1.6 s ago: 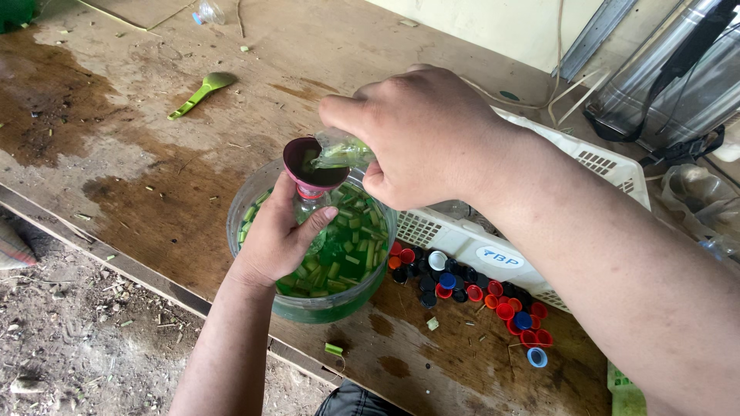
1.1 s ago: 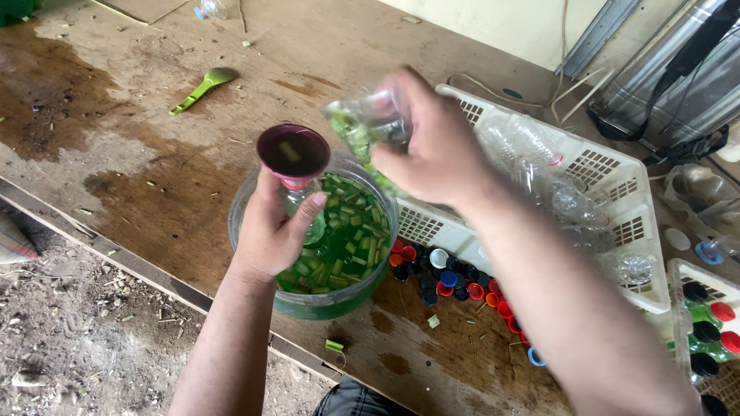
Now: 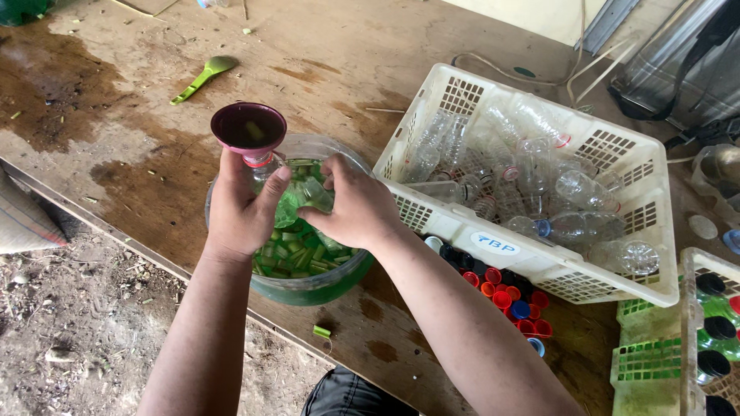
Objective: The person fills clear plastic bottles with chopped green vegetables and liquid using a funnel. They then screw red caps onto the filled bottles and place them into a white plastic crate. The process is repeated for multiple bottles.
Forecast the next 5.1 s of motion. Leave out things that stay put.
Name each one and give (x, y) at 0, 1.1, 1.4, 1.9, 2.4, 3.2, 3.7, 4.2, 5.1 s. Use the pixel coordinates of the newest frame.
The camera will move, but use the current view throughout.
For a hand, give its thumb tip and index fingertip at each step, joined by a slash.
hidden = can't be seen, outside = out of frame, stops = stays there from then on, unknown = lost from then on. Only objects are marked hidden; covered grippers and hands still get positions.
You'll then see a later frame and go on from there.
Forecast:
purple funnel: (249, 131) (257, 135) (261, 137) (252, 135) (258, 141) (252, 142) (239, 138) (256, 141) (292, 162)
clear plastic bottle with red neck ring: (275, 194) (278, 200) (281, 202) (279, 202) (281, 205) (277, 207) (270, 203) (277, 208) (292, 221)
clear plastic scoop cup: (312, 194) (315, 196) (314, 200) (312, 202) (316, 207) (315, 211) (313, 191) (349, 152) (346, 139)
left hand: (287, 172)/(257, 127) (291, 179)/(262, 131) (294, 180)/(264, 131) (288, 178)/(265, 135) (292, 182)/(271, 138) (287, 181)/(264, 139) (277, 172)/(256, 140) (286, 178)/(266, 139) (314, 201)/(304, 157)
right hand: (303, 216)/(327, 172) (310, 230)/(314, 163) (310, 233)/(307, 165) (320, 240)/(328, 174) (323, 244)/(339, 210) (324, 246)/(342, 213) (321, 224)/(337, 189) (356, 172)/(360, 140) (373, 171)/(359, 127)

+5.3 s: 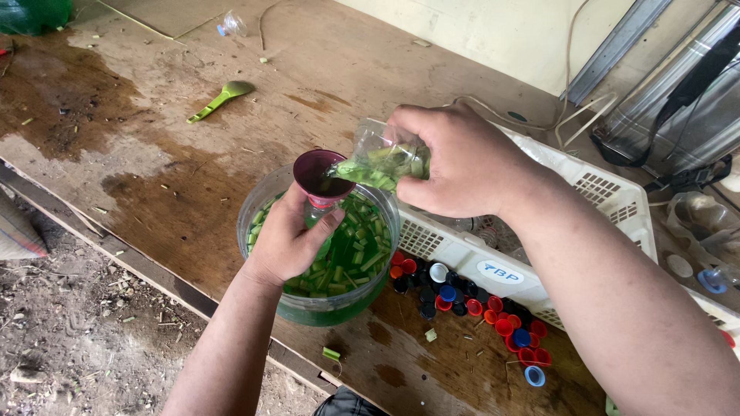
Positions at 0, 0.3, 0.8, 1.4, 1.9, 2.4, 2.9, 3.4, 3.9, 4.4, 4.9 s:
purple funnel: (324, 177) (324, 177) (324, 177) (326, 176) (316, 170) (314, 167) (312, 163) (334, 157) (340, 157) (344, 142) (345, 139)
clear plastic bottle with red neck ring: (319, 231) (318, 231) (320, 233) (320, 231) (318, 225) (318, 224) (320, 224) (332, 224) stops
clear plastic scoop cup: (386, 157) (383, 156) (379, 155) (394, 141) (366, 187) (348, 207) (352, 226) (368, 233) stops
left hand: (340, 214)/(335, 172) (339, 214)/(334, 171) (340, 214)/(335, 168) (341, 213)/(333, 171) (336, 206)/(327, 167) (333, 205)/(325, 166) (336, 202)/(328, 164) (347, 202)/(339, 155) (355, 203)/(348, 153) (357, 209)/(348, 159) (357, 211)/(350, 170)
right hand: (404, 182)/(389, 145) (406, 179)/(390, 148) (405, 175)/(387, 149) (414, 171)/(399, 128) (355, 204)/(385, 157) (342, 234)/(362, 188) (347, 222)/(356, 176) (336, 186)/(351, 123) (334, 186)/(349, 129) (339, 172)/(357, 119) (340, 171)/(361, 116)

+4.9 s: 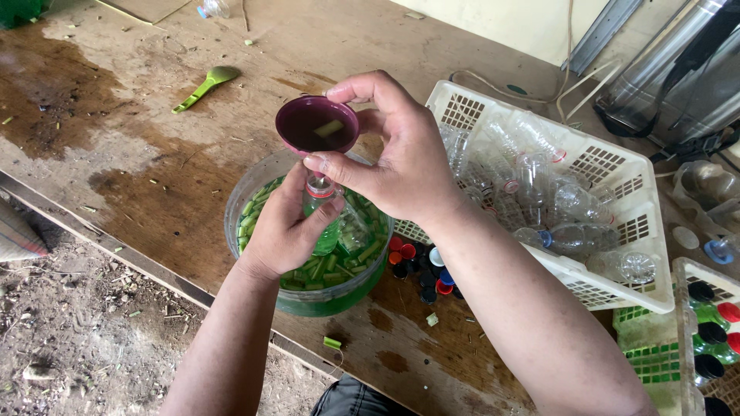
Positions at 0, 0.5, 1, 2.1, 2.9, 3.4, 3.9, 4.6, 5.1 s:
purple funnel: (317, 127) (318, 121) (318, 118) (315, 136) (267, 161) (249, 166) (258, 169) (266, 171) (298, 169)
clear plastic bottle with red neck ring: (320, 216) (321, 216) (319, 214) (317, 218) (282, 224) (269, 226) (271, 228) (279, 232) (295, 229)
clear plastic scoop cup: (353, 228) (353, 228) (353, 228) (353, 228) (353, 228) (312, 219) (309, 223) (333, 168) (339, 151)
left hand: (341, 203)/(331, 160) (342, 206)/(332, 167) (340, 205)/(330, 167) (338, 207)/(328, 151) (293, 199)/(284, 158) (278, 200)/(268, 165) (283, 201)/(272, 168) (290, 206)/(282, 168) (312, 204)/(305, 162)
right hand: (314, 163)/(333, 101) (314, 159)/(333, 94) (314, 158)/(338, 98) (310, 176)/(331, 118) (322, 190)/(326, 161) (333, 248)/(336, 204) (329, 254)/(334, 206) (353, 188)/(352, 146) (380, 161)/(347, 132)

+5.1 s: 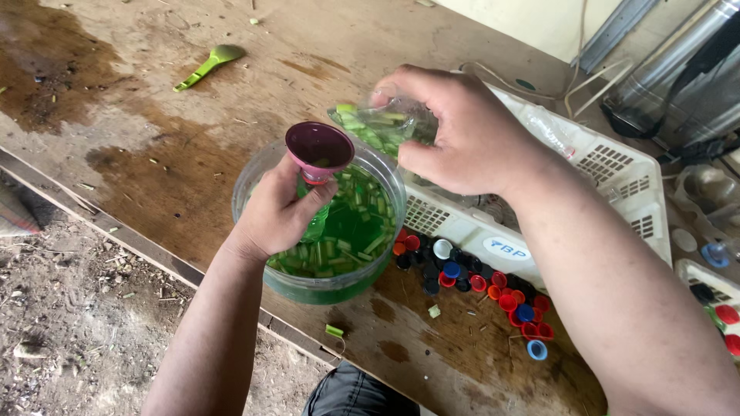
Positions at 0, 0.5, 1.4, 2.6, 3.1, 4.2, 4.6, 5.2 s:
purple funnel: (319, 149) (328, 145) (333, 147) (306, 131) (292, 130) (332, 119) (325, 111) (326, 126)
clear plastic bottle with red neck ring: (313, 209) (319, 207) (326, 210) (315, 200) (306, 196) (326, 200) stops
clear plastic scoop cup: (382, 127) (391, 133) (392, 137) (396, 133) (351, 186) (356, 211) stops
left hand: (332, 185)/(326, 143) (340, 185)/(337, 145) (347, 186)/(344, 148) (328, 169)/(324, 133) (315, 163)/(310, 132) (349, 188)/(338, 139) (346, 186)/(334, 143) (352, 195)/(336, 135)
right hand: (407, 144)/(377, 113) (410, 149)/(382, 112) (425, 150)/(393, 117) (414, 151)/(405, 119) (359, 210)/(361, 188) (322, 154)/(344, 76) (313, 153)/(343, 72) (317, 163)/(338, 86)

